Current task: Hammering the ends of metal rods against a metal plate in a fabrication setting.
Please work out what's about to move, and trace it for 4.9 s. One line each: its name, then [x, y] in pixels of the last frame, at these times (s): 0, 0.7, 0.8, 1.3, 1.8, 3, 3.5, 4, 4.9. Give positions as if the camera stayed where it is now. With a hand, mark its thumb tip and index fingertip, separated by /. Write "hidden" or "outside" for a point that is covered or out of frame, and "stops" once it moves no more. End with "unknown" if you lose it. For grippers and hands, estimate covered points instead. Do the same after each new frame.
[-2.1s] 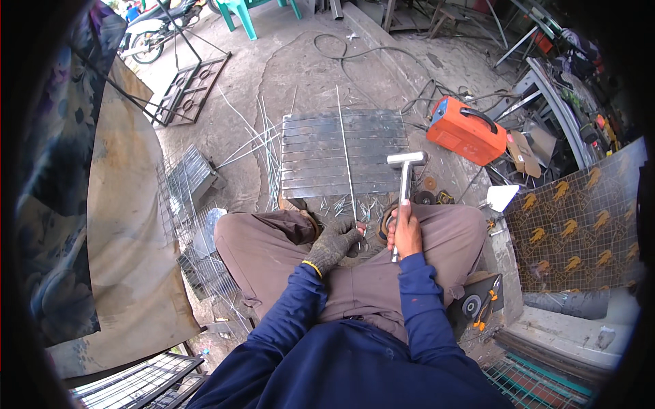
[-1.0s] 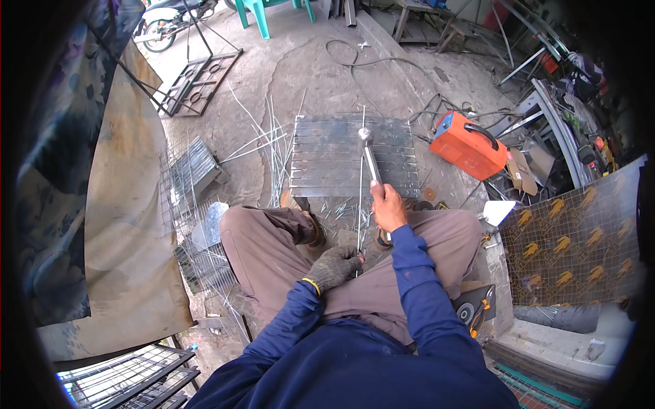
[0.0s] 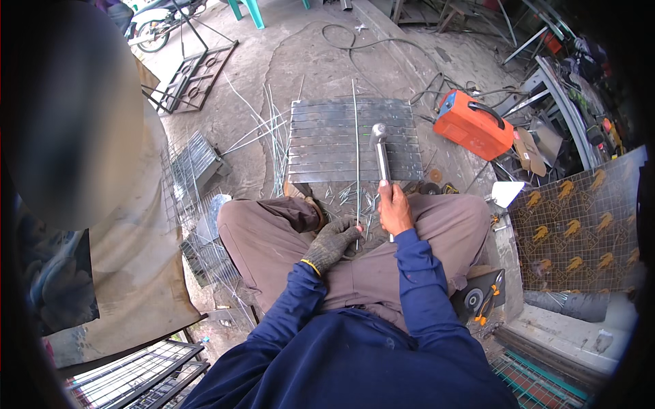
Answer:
silver metal hammer: [384, 164] [368, 159] [365, 156] [397, 166] [388, 168] [382, 149] [386, 156] [383, 165] [392, 163]
thin metal rod: [357, 164] [358, 170] [355, 167] [358, 158] [360, 138] [367, 159] [368, 156] [368, 163] [364, 157]
left hand: [360, 231]/[363, 231] [361, 236]/[363, 234] [360, 234]/[362, 233] [349, 204]/[363, 200] [340, 172]/[356, 156] [367, 223]/[363, 230] [368, 224]/[361, 233] [373, 227]/[364, 235] [361, 216]/[364, 221]
right hand: [382, 182]/[383, 199] [371, 180]/[376, 194] [369, 176]/[374, 190] [395, 183]/[389, 199] [387, 186]/[385, 198] [388, 171]/[378, 185] [390, 176]/[381, 188] [389, 183]/[381, 196] [392, 182]/[383, 192]

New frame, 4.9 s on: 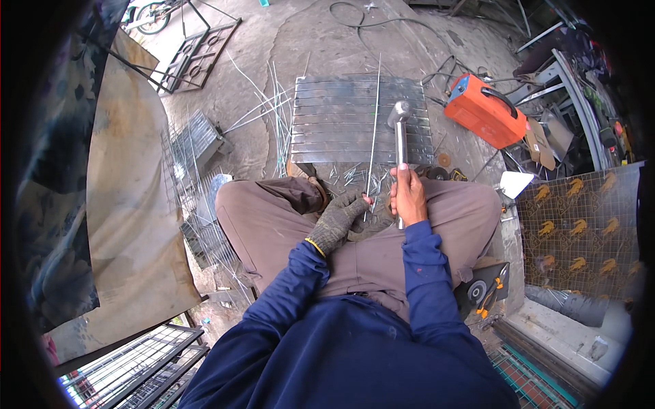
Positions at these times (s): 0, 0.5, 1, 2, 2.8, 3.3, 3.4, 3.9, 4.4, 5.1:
silver metal hammer: [402, 145] [398, 149] [393, 147] [393, 147] [392, 149] [394, 134] [392, 131] [396, 135] [394, 149] [378, 105]
thin metal rod: [374, 138] [343, 137] [268, 48] [368, 162] [365, 163] [405, 153] [405, 149] [407, 154] [373, 164] [372, 166]
left hand: [368, 200]/[371, 204] [322, 203]/[304, 151] [304, 62]/[299, 60] [357, 200]/[364, 194] [344, 201]/[363, 191] [391, 167]/[412, 152] [393, 163]/[412, 147] [398, 172]/[414, 167] [376, 219]/[378, 217] [377, 227]/[379, 226]
right hand: [402, 166]/[392, 175] [399, 167]/[389, 177] [393, 168]/[384, 177] [395, 167]/[384, 178] [384, 171]/[384, 187] [390, 171]/[384, 185] [387, 170]/[383, 186] [388, 174]/[388, 187] [385, 170]/[387, 185] [383, 116]/[378, 138]

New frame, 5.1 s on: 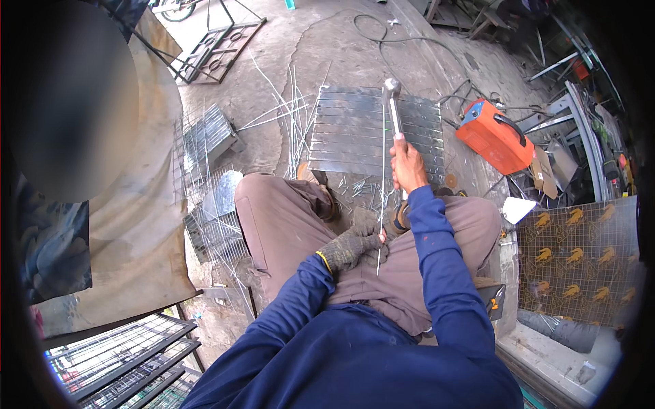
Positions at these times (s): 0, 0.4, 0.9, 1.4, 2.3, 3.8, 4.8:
silver metal hammer: [396, 121] [388, 121] [392, 98] [388, 102] [403, 131] [403, 138] [402, 145]
thin metal rod: [384, 179] [381, 180] [380, 178] [384, 177] [381, 178] [388, 189] [389, 191]
left hand: [383, 239]/[385, 238] [382, 238]/[385, 239] [380, 238]/[383, 239] [384, 238]/[387, 238] [381, 236]/[387, 236] [390, 253]/[391, 260] [391, 253]/[391, 259]
right hand: [400, 132]/[392, 152] [393, 132]/[392, 152] [393, 113]/[386, 134] [387, 112]/[386, 132] [406, 146]/[399, 165] [405, 156]/[404, 177] [403, 162]/[407, 183]

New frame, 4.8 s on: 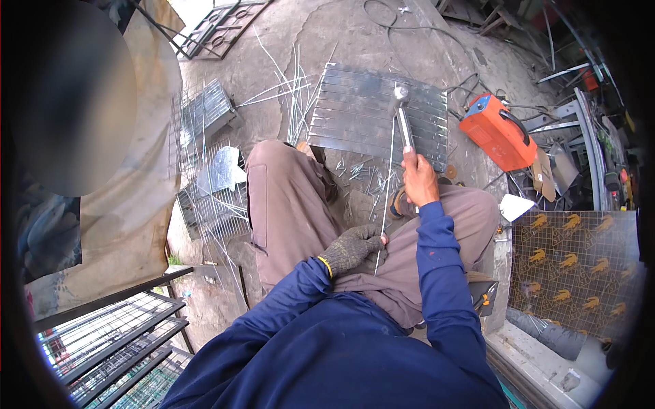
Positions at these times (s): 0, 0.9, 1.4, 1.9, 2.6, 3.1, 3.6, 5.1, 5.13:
silver metal hammer: [405, 131] [407, 127] [437, 142] [423, 141] [422, 134] [424, 141] [422, 143] [414, 137] [418, 137]
thin metal rod: [389, 177] [388, 174] [393, 172] [416, 141] [426, 144] [429, 152] [388, 145] stops
left hand: [386, 240]/[386, 247] [386, 241]/[386, 246] [390, 230]/[394, 232] [400, 138]/[423, 143] [414, 126]/[430, 149] [425, 175]/[434, 182] [386, 192]/[388, 192] [382, 198]/[374, 204] [383, 198]/[375, 205]
right hand: [405, 148]/[408, 170] [413, 145]/[407, 163] [437, 152]/[421, 172] [420, 157]/[409, 174] [422, 158]/[408, 173] [423, 156]/[411, 175] [420, 157]/[410, 177] stops

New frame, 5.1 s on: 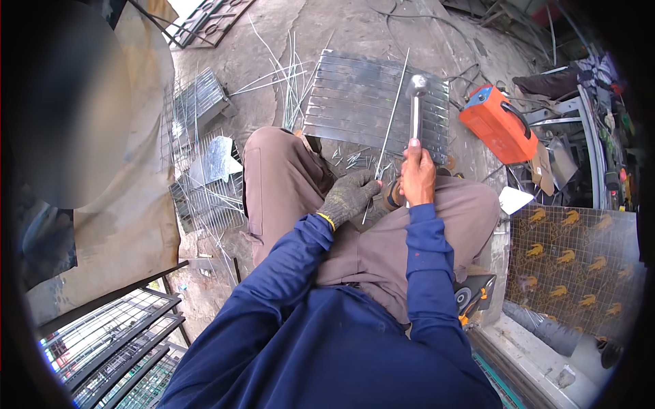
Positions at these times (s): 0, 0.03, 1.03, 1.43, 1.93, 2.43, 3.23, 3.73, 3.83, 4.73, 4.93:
silver metal hammer: [416, 123] [420, 123] [431, 131] [420, 134] [414, 128] [416, 125] [418, 128] [413, 118] [420, 117] [438, 116] [439, 110]
thin metal rod: [388, 135] [389, 135] [393, 123] [393, 119] [400, 113] [398, 113] [398, 112] [394, 114] [396, 112] [446, 125] [448, 122]
left hand: [381, 185]/[373, 191] [382, 184]/[373, 192] [380, 181]/[380, 185] [383, 172]/[381, 177] [388, 170]/[387, 176] [387, 172]/[384, 179] [387, 174]/[385, 179] [384, 175]/[383, 182] [385, 175]/[384, 182] [430, 128]/[452, 123] [431, 125]/[457, 125]
right hand: [413, 141]/[402, 161] [417, 142]/[406, 160] [427, 145]/[415, 162] [417, 156]/[405, 172] [410, 149]/[404, 169] [413, 144]/[405, 165] [415, 152]/[406, 173] [412, 138]/[403, 160] [417, 137]/[406, 158] [428, 148]/[413, 164] [426, 148]/[413, 165]

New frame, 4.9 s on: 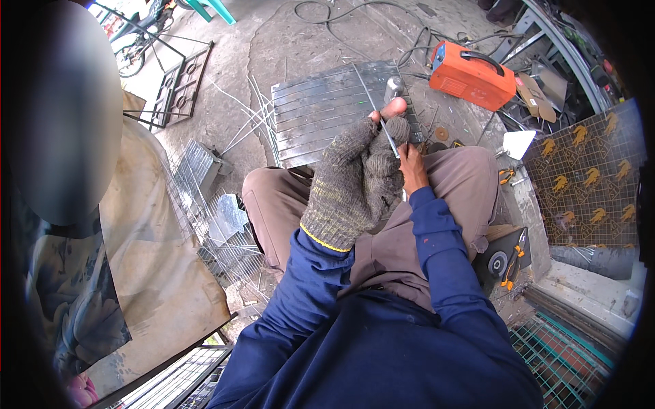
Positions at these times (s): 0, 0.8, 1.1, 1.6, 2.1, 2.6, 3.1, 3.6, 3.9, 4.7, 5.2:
silver metal hammer: [395, 96] [401, 119] [400, 119] [380, 109] [370, 126] [379, 108] [381, 114] [375, 117] [396, 122] [400, 107] [400, 123]
thin metal rod: [378, 112] [368, 138] [365, 130] [365, 125] [367, 124] [365, 121] [368, 125] [367, 125] [360, 136] [362, 114] [370, 141]
left hand: [361, 125]/[390, 110] [375, 188]/[380, 170] [372, 180]/[379, 186] [373, 179]/[380, 185] [374, 178]/[379, 183] [374, 178]/[379, 184] [376, 181]/[378, 186] [374, 181]/[377, 188] [363, 175]/[377, 176] [336, 120]/[359, 106] [377, 169]/[384, 174]
right hand: [397, 138]/[396, 158] [399, 136]/[396, 158] [398, 137]/[396, 157] [385, 135]/[388, 155] [375, 147]/[378, 163] [383, 131]/[383, 151] [385, 135]/[384, 157] [381, 136]/[389, 155] [395, 140]/[397, 159] [398, 141]/[398, 158] [401, 140]/[398, 159]

